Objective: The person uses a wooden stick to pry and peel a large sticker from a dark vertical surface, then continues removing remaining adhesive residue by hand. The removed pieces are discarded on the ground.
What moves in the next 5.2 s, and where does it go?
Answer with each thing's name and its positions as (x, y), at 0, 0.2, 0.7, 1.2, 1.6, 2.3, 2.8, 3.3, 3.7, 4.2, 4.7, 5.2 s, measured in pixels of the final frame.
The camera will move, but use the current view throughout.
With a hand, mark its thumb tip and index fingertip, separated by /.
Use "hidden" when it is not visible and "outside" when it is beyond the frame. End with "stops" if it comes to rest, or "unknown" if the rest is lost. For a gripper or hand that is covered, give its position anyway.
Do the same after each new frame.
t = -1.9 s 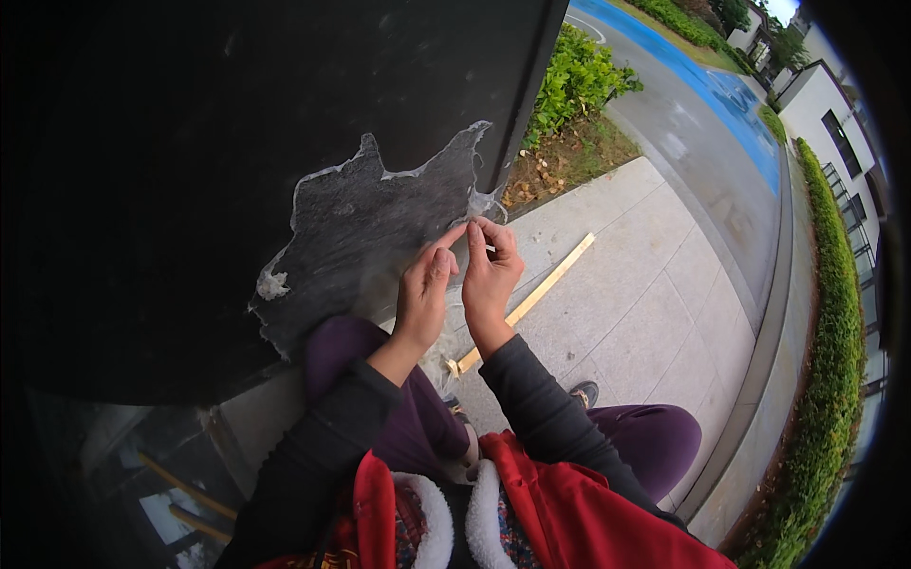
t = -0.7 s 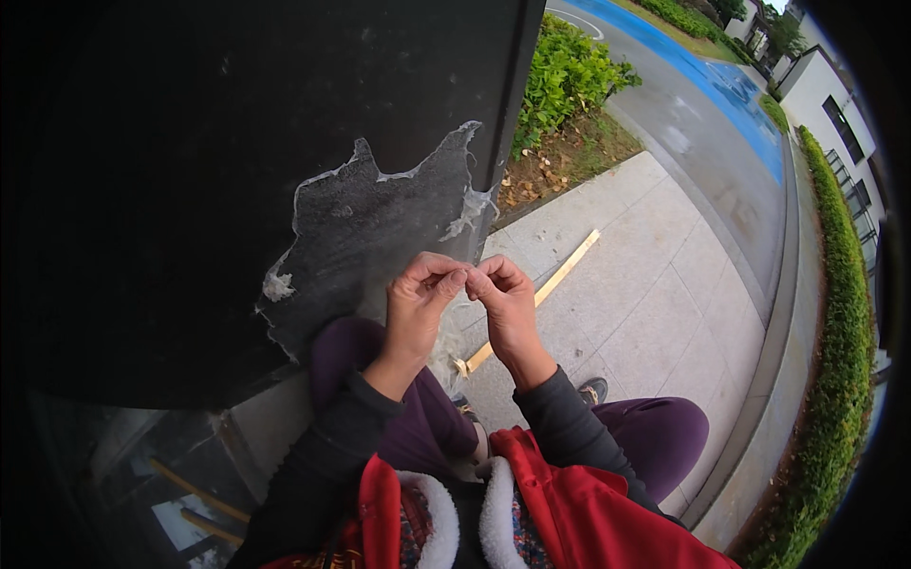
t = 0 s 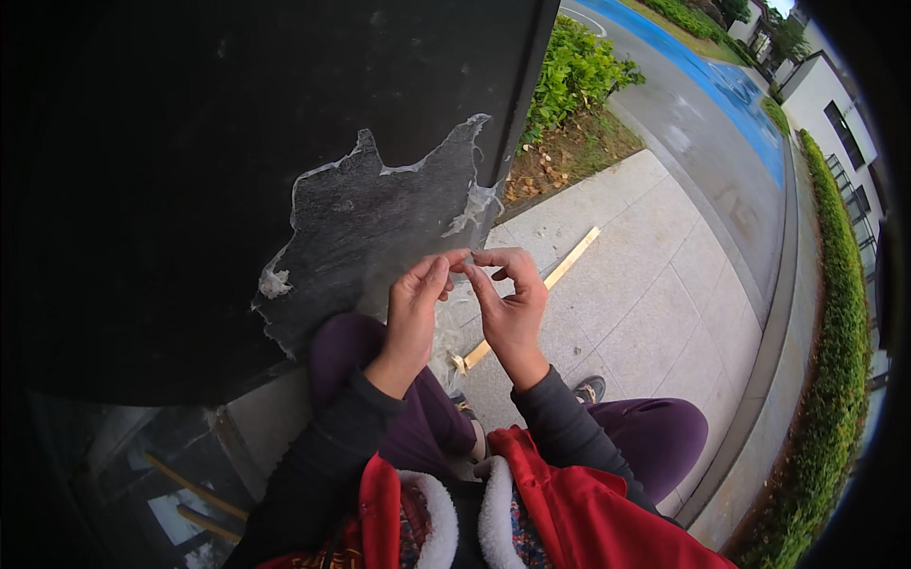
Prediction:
crumpled translucent sticker film: (477, 202) (477, 202) (477, 202) (477, 202) (486, 185) (541, 214) (666, 181) (698, 177) (678, 174) (663, 173) (656, 173) (649, 172)
left hand: (444, 261)/(465, 253) (451, 263)/(475, 253) (461, 256)/(486, 247) (448, 251)/(462, 223) (435, 239)/(455, 226) (556, 308)/(559, 303) unknown
right hand: (470, 266)/(477, 260) (478, 261)/(486, 262) (498, 251)/(502, 249) (494, 231)/(492, 234) (473, 195)/(471, 201) (567, 271)/(552, 266) (703, 189)/(694, 188) (699, 166)/(703, 162) (679, 165)/(685, 165) (665, 163)/(671, 162) (659, 163)/(666, 166) (652, 162)/(656, 162)

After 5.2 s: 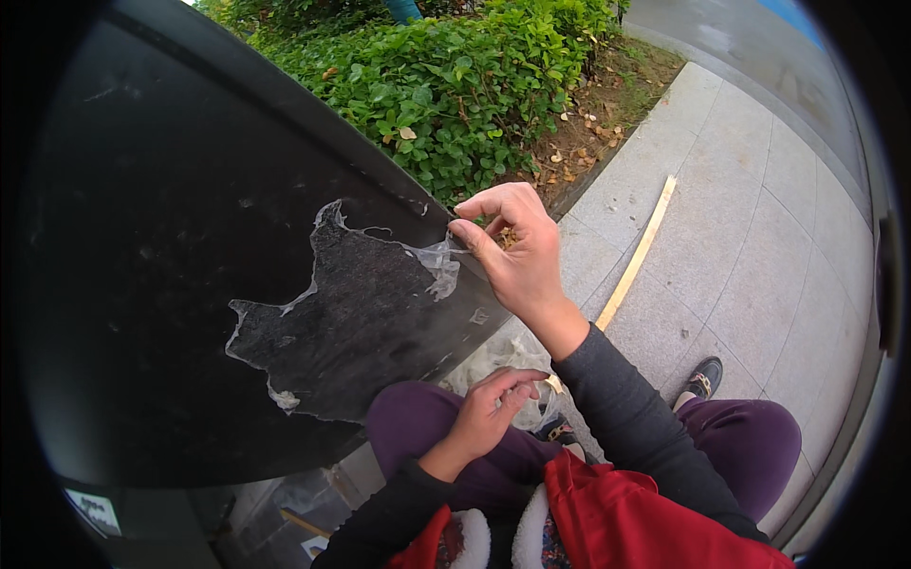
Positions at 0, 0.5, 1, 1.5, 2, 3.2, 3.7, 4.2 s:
crumpled translucent sticker film: (440, 266) (447, 260) (445, 260) (431, 260) (429, 258) (412, 263) (409, 265) (400, 262)
left hand: (528, 386)/(541, 375) (534, 380)/(545, 369) (528, 379)/(538, 367) (520, 383)/(526, 374) (520, 382)/(525, 380) (513, 394)/(516, 385) (510, 398)/(513, 386) (507, 398)/(508, 388)
right hand: (454, 223)/(467, 215) (459, 218)/(469, 212) (462, 223)/(476, 214) (441, 222)/(452, 216) (437, 226)/(450, 219) (430, 233)/(443, 226) (418, 231)/(429, 226) (412, 237)/(426, 227)

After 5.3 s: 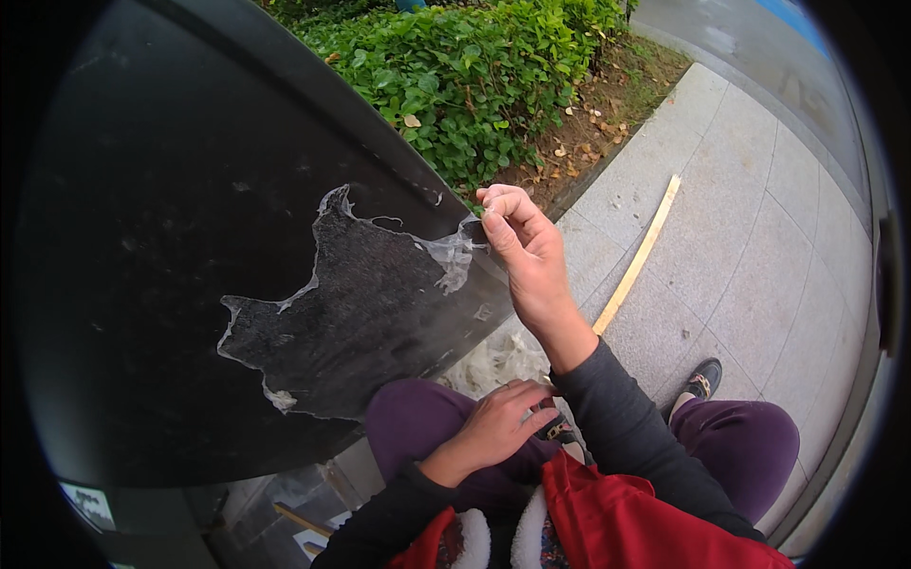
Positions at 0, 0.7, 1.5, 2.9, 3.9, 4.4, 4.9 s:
crumpled translucent sticker film: (454, 257) (426, 315) (744, 358) (766, 341) (727, 387) (673, 507) (680, 546)
left hand: (553, 413)/(552, 398) (545, 475)/(548, 453) (753, 313)/(776, 312) (766, 379)/(807, 357) (716, 399)/(735, 396) (630, 558)/(685, 516) unknown
right hand: (486, 216)/(484, 223) (444, 243)/(453, 266) (758, 281)/(732, 297) (762, 307)/(761, 314) (721, 386)/(741, 382) (673, 482)/(702, 461) (706, 519)/(719, 512)

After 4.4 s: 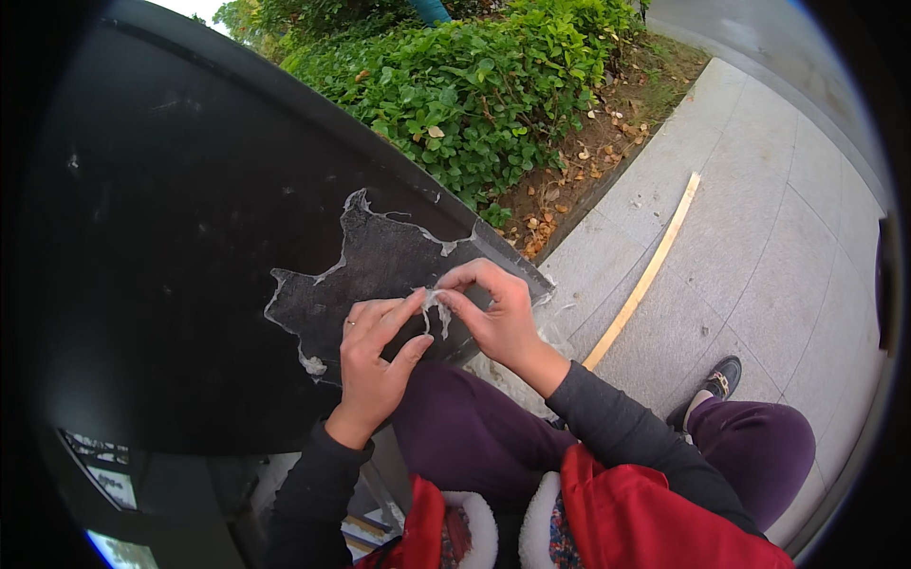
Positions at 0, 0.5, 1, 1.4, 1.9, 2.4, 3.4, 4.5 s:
crumpled translucent sticker film: (434, 303) (405, 293) (388, 281) (395, 287) (428, 265) (390, 277) (398, 282) (307, 342)
left hand: (425, 342)/(421, 292) (398, 374)/(390, 329) (414, 355)/(374, 282) (417, 367)/(374, 288) (442, 345)/(411, 271) (386, 340)/(373, 280) (400, 318)/(391, 293) (309, 381)/(297, 358)
right hand: (443, 297)/(447, 280) (424, 290)/(428, 286) (403, 310)/(404, 291) (416, 292)/(415, 273) (448, 197)/(459, 185) (401, 281)/(403, 274) (404, 300)/(412, 279) (325, 349)/(324, 344)

